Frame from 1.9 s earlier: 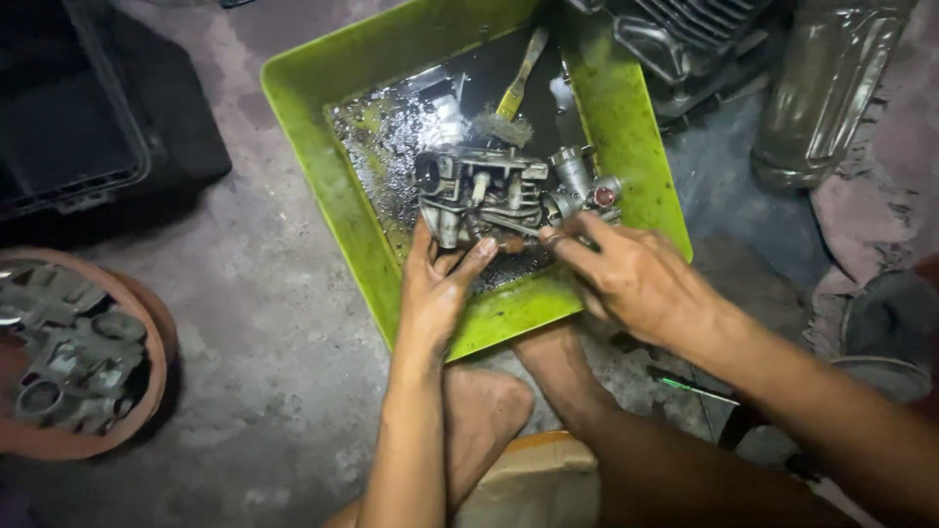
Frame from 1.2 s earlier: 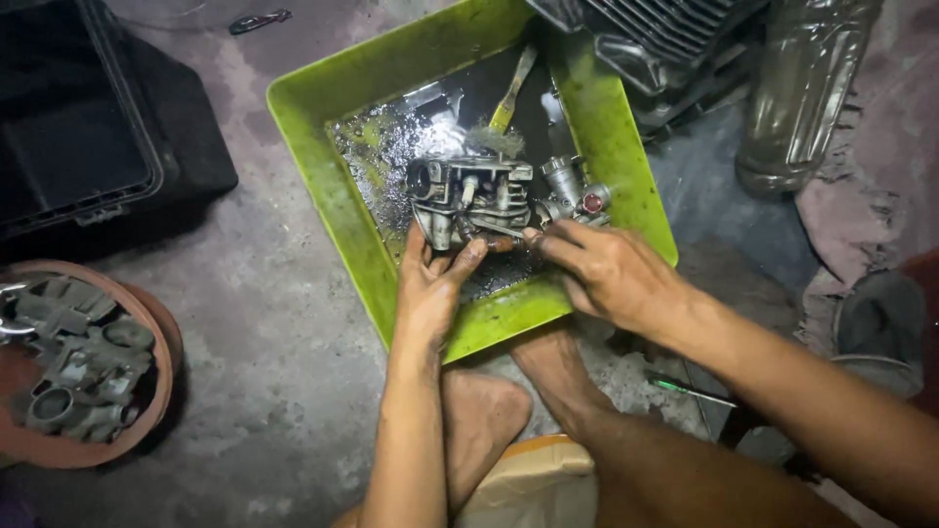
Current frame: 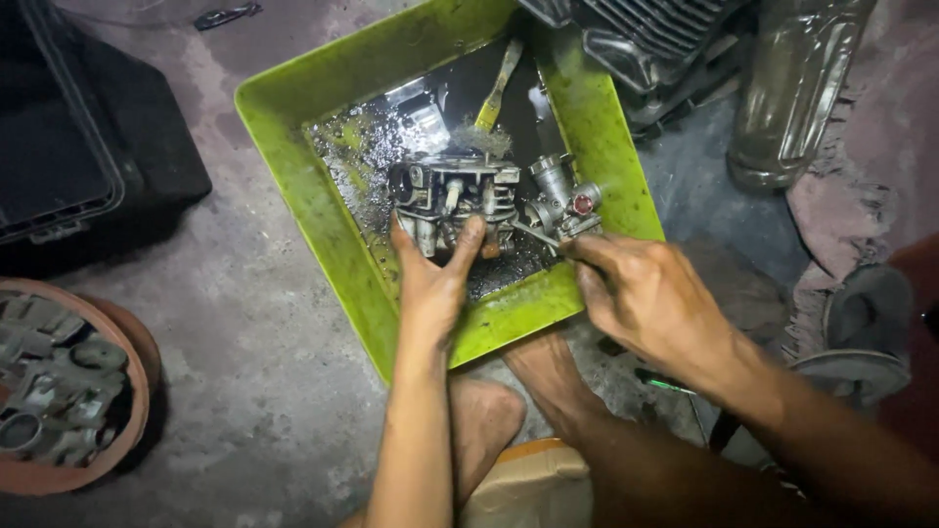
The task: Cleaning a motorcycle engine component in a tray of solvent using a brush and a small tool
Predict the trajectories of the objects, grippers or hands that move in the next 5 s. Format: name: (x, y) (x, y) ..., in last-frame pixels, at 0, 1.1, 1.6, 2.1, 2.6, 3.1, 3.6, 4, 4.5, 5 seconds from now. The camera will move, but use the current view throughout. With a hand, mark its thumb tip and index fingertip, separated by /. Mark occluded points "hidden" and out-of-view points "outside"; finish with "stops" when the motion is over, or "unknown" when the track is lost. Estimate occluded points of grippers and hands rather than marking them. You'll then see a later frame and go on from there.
green-handled screwdriver: (560, 245) (561, 234) (543, 236) (557, 229) (551, 254) (528, 248) (569, 246) (554, 245) (560, 253) (550, 240)
left hand: (487, 226)/(396, 224) (481, 211)/(396, 224) (480, 218)/(395, 230) (479, 213)/(400, 207) (485, 207)/(399, 179) (471, 213)/(389, 186) (481, 210)/(407, 176) (471, 219)/(395, 182) (470, 213)/(391, 169) (473, 213)/(390, 168)
right hand: (573, 276)/(565, 264) (594, 260)/(578, 251) (575, 261)/(563, 251) (588, 250)/(570, 245) (569, 268)/(555, 263) (560, 278)/(542, 269) (570, 254)/(562, 242) (581, 280)/(567, 268) (571, 298)/(559, 273) (566, 278)/(555, 268)

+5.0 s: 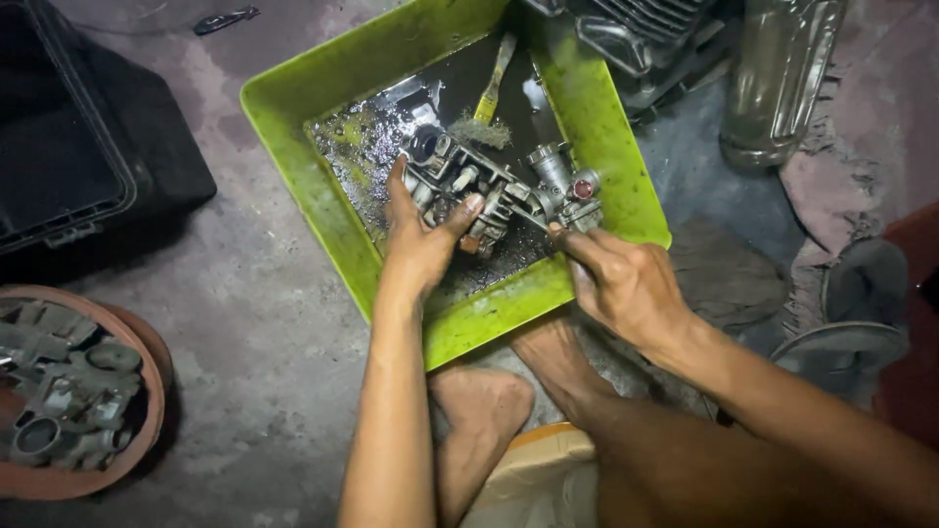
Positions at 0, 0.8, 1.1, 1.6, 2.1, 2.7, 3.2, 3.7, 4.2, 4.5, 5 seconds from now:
metal engine cylinder head: (462, 189) (432, 194) (431, 196) (424, 196) (424, 186) (425, 187) (428, 174) (425, 184) stops
green-handled screwdriver: (555, 232) (509, 252) stops
yellow paintbrush: (490, 97) (501, 84) (485, 97) (551, 132) (473, 262) (478, 236) (496, 229) (466, 248) (462, 251) (464, 251) (472, 248)
left hand: (483, 203)/(399, 162) (440, 201)/(384, 166) (430, 198)/(361, 190) (408, 202)/(369, 202) (400, 200)/(370, 199) (402, 193)/(369, 193) (399, 195)/(369, 200) (401, 196)/(371, 198) (404, 197)/(372, 197) (403, 197)/(370, 198) (391, 198)/(367, 202)
right hand: (573, 265)/(562, 256) (499, 136)/(510, 121) (475, 141)/(495, 102) (520, 169)/(517, 152) (479, 271)/(475, 252) (463, 243)/(469, 236) (485, 257)/(492, 256) (467, 258)/(468, 250) (464, 273)/(472, 263) (484, 271)/(475, 258) (476, 271)/(477, 259)

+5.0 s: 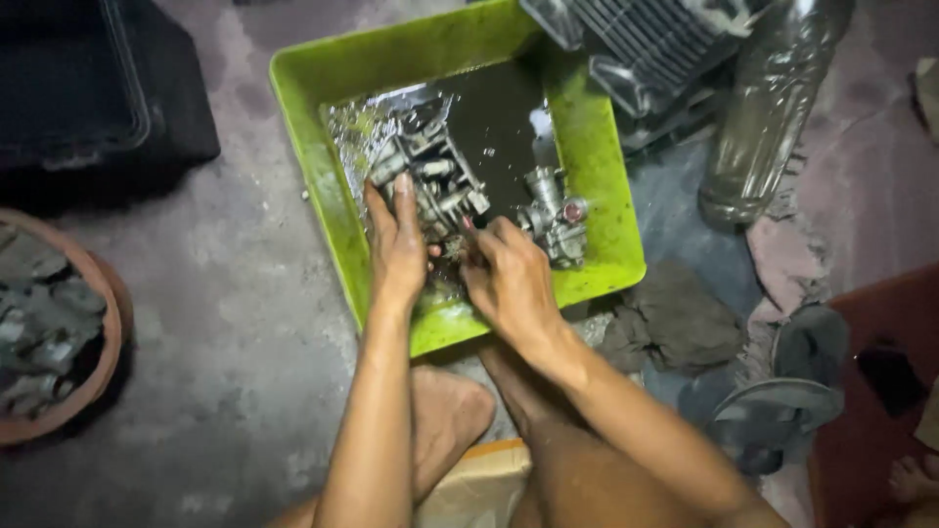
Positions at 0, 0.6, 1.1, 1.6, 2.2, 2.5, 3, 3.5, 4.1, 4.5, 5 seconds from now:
metal engine cylinder head: (428, 179) (403, 178) (416, 159) (411, 195) (439, 178) (439, 174) (433, 200) (428, 211) (432, 209) (438, 206) (448, 190)
yellow paintbrush: (465, 243) (415, 166) (398, 151) (376, 112) (498, 49) (512, 137) (549, 122) (495, 182) (504, 195) (506, 163) (482, 152)
left hand: (399, 181)/(371, 186) (374, 183)/(384, 178) (382, 192)/(376, 173) (383, 185)/(388, 167) (390, 186)/(374, 166) (425, 201)/(386, 182) (400, 184)/(413, 172) (405, 174)/(419, 162) (399, 173)/(419, 157) (399, 171)/(419, 155) (386, 141)/(385, 125)
right hand: (464, 269)/(467, 257) (413, 197)/(425, 179) (429, 224)/(418, 173) (422, 195)/(422, 174) (475, 74)/(487, 42) (505, 153)/(498, 141) (531, 134)/(512, 95) (481, 178)/(465, 160) (484, 195)/(467, 190) (495, 182)/(488, 163) (494, 179)/(470, 135)

